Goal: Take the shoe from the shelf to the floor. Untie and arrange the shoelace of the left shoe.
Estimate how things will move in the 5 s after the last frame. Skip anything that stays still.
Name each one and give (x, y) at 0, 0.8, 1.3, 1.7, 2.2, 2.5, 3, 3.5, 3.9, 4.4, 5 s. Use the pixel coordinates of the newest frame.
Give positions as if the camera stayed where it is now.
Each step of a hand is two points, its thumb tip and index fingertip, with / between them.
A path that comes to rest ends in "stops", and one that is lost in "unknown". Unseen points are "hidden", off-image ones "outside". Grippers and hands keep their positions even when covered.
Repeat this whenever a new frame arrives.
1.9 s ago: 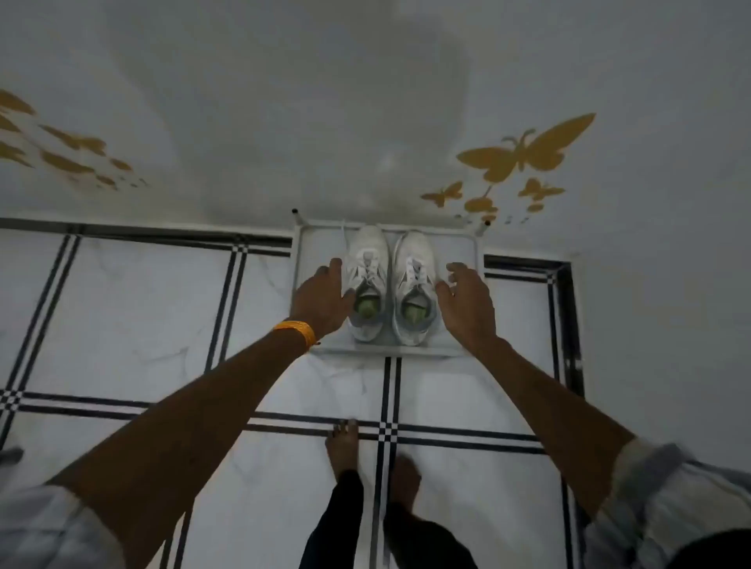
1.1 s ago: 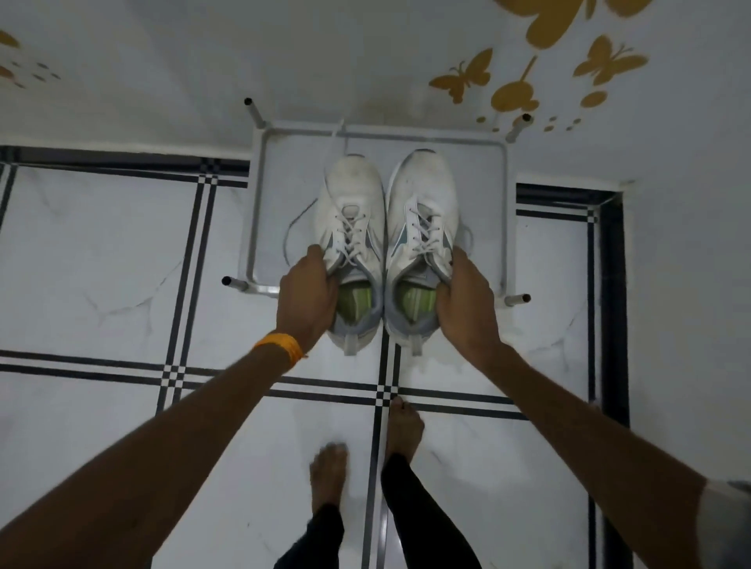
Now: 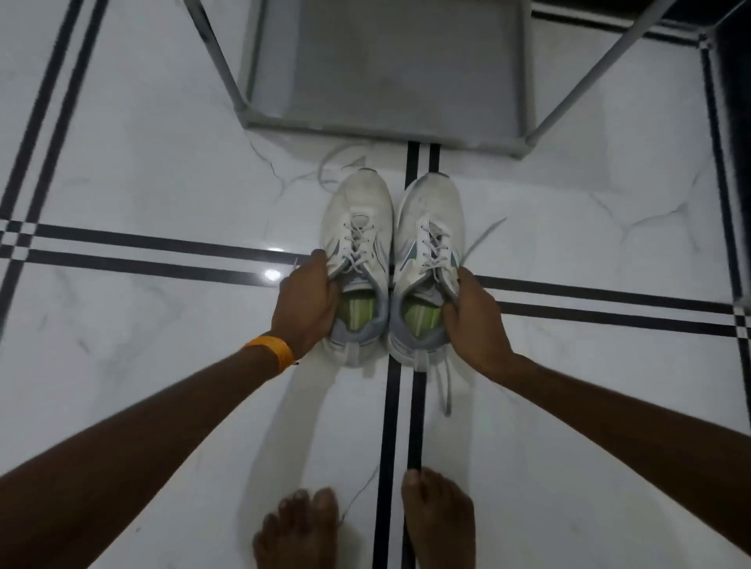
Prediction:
white sneaker (left foot): (358, 266) (362, 271) (362, 271) (363, 277) (365, 303) (363, 303) (364, 309) (364, 293) (364, 303) (363, 270) (362, 273)
white sneaker (right foot): (427, 271) (444, 420) stops
left hand: (334, 275)/(329, 268) (335, 239)/(336, 250) (347, 264)/(320, 264) (349, 249)/(312, 260) (414, 251)/(391, 233) (409, 129)/(383, 170) (393, 207)/(400, 163) (407, 161)/(384, 170) (387, 124)/(381, 160) (228, 219)/(236, 216) (348, 249)/(343, 248)
right hand: (451, 301)/(444, 278) (383, 249)/(383, 253) (370, 257)/(399, 259) (381, 260)/(411, 260) (418, 154)/(422, 151) (410, 175)/(395, 115) (431, 38)/(407, 78) (434, 123)/(427, 122) (368, 162)/(380, 146) (469, 241)/(481, 234) (400, 252)/(399, 259)

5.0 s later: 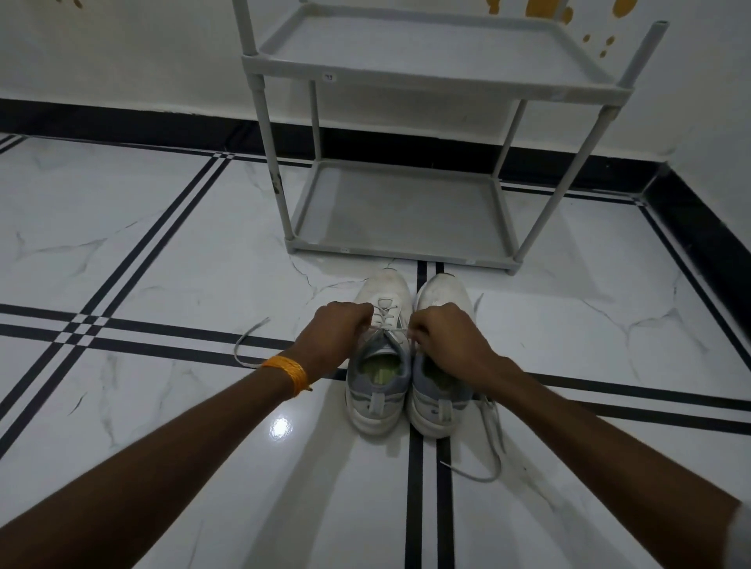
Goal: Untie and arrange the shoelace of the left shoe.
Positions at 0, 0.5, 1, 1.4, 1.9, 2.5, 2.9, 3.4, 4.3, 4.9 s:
left hand: (368, 329)/(364, 328) (343, 345)/(354, 338) (350, 303)/(351, 328) (373, 304)/(378, 302) (384, 314)/(362, 305) (385, 308)/(380, 314) (388, 312)/(380, 310) (383, 301)/(375, 305) (376, 307)/(368, 315) (351, 320)/(354, 317)
right hand: (415, 331)/(413, 339) (421, 345)/(428, 350) (389, 313)/(379, 304) (388, 314)/(384, 306) (388, 315)/(391, 312) (387, 325)/(390, 300) (390, 312)/(384, 312) (391, 312)/(384, 325) (383, 313)/(386, 300) (420, 320)/(428, 328)

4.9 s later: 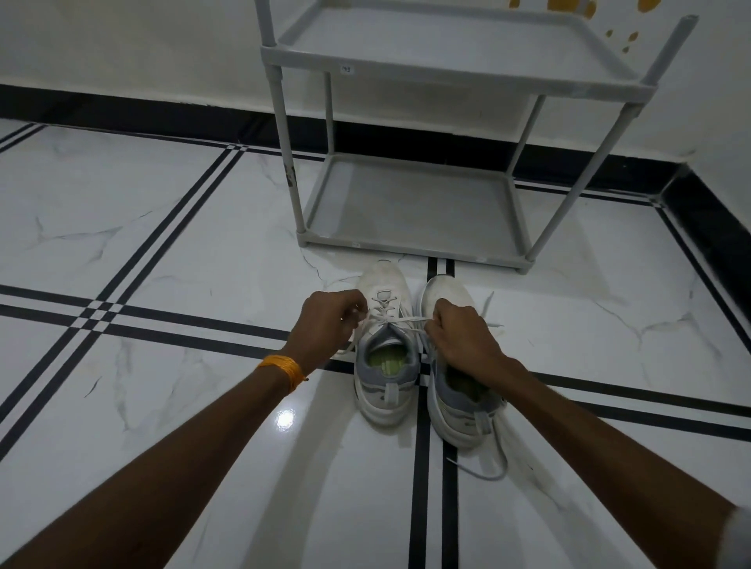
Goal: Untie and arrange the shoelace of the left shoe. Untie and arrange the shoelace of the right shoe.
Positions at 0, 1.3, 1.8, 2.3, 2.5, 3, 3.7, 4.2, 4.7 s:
white sneaker (left foot): (386, 343) (388, 346) (388, 346) (382, 353) (378, 356) (359, 349) (379, 340) stops
white sneaker (right foot): (456, 375) (456, 375) (456, 375) (456, 375) (456, 375) (456, 375) (485, 362) (488, 351) (483, 344)
left hand: (361, 314)/(364, 311) (344, 327)/(337, 315) (373, 329)/(381, 311) (343, 352)/(353, 338) (342, 351)/(351, 336) (334, 332)/(330, 318) (484, 350)/(472, 346) (421, 254)/(422, 295) (343, 238)/(349, 249)
right hand: (429, 315)/(437, 324) (440, 332)/(442, 331) (414, 343)/(409, 335) (422, 351)/(419, 345) (419, 353)/(416, 345) (389, 345)/(390, 351) (479, 340)/(494, 361) (510, 311)/(526, 325) (509, 321)/(534, 338)

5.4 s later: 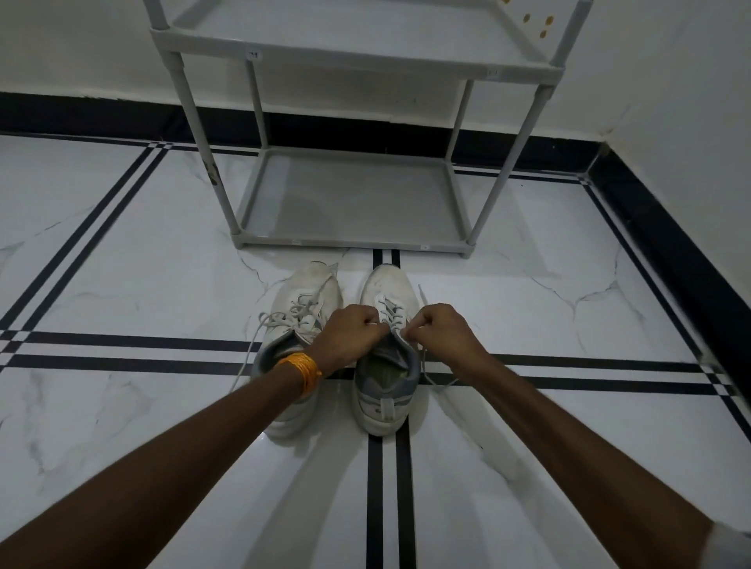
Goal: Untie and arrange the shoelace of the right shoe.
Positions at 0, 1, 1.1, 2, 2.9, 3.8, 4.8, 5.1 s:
left hand: (388, 327)/(373, 337) (421, 300)/(410, 291) (422, 293)/(403, 287) (405, 284)/(413, 237) (400, 254)/(396, 264) (388, 328)/(385, 329) (360, 337)/(361, 331) (352, 334)/(347, 333)
right hand: (405, 331)/(410, 340) (401, 252)/(420, 250) (402, 240)/(413, 238) (400, 178)/(394, 210) (394, 279)/(403, 272) (410, 339)/(412, 330) (397, 313)/(390, 321) (399, 318)/(390, 311)

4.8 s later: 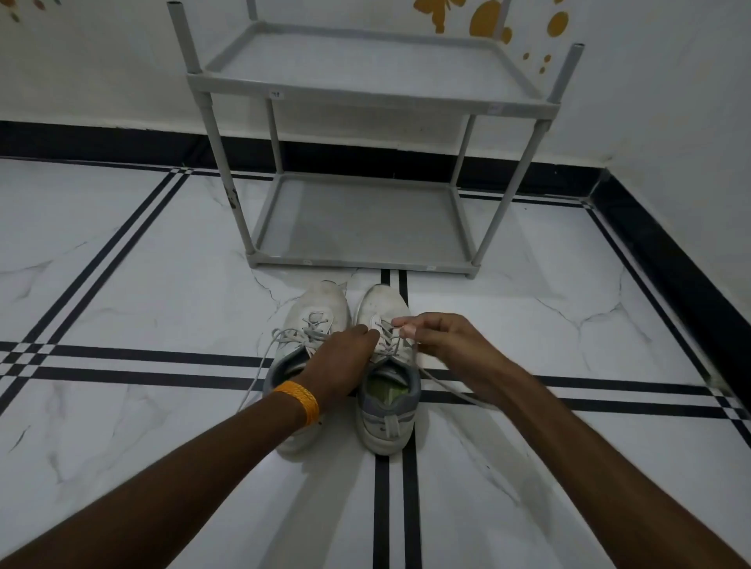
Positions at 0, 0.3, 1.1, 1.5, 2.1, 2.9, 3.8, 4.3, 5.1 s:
left hand: (368, 353)/(369, 347) (360, 351)/(356, 350) (384, 327)/(390, 320) (399, 343)/(380, 324) (393, 331)/(387, 327) (384, 341)/(394, 335) (387, 335)/(386, 350) (370, 335)/(382, 332) (370, 345)/(360, 349)
right hand: (403, 330)/(397, 337) (405, 335)/(397, 328) (400, 332)/(397, 322) (396, 334)/(399, 326) (394, 338)/(392, 318) (396, 335)/(390, 349) (389, 339)/(391, 331) (395, 336)/(400, 338) (416, 348)/(423, 351)

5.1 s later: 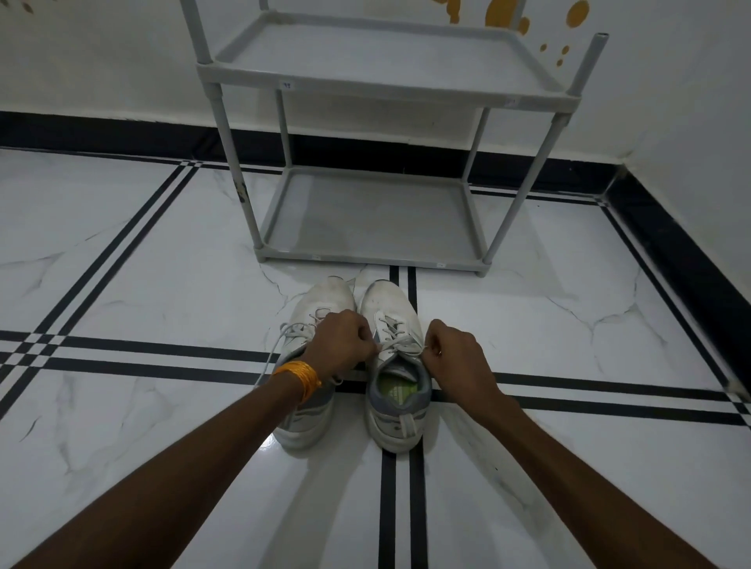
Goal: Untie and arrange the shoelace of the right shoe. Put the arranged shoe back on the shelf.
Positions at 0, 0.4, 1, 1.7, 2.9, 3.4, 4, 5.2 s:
white sneaker (left foot): (302, 345) (302, 345) (302, 345) (302, 345) (302, 345) (302, 345) (302, 345) (329, 246)
white sneaker (right foot): (395, 364) (396, 364) (399, 363) (396, 361) (400, 364) (399, 364) (397, 367) (411, 314)
left hand: (379, 343)/(368, 347) (366, 342)/(374, 335) (372, 332)/(370, 329) (352, 325)/(350, 317) (386, 323)/(385, 327) (396, 349)/(397, 343) (374, 354)/(381, 347) (317, 318)/(310, 286)
right hand: (425, 347)/(432, 351) (444, 345)/(439, 350) (440, 350)/(437, 359) (454, 371)/(453, 370) (413, 354)/(417, 353) (414, 350)/(418, 357) (423, 351)/(426, 361) (433, 318)/(428, 301)

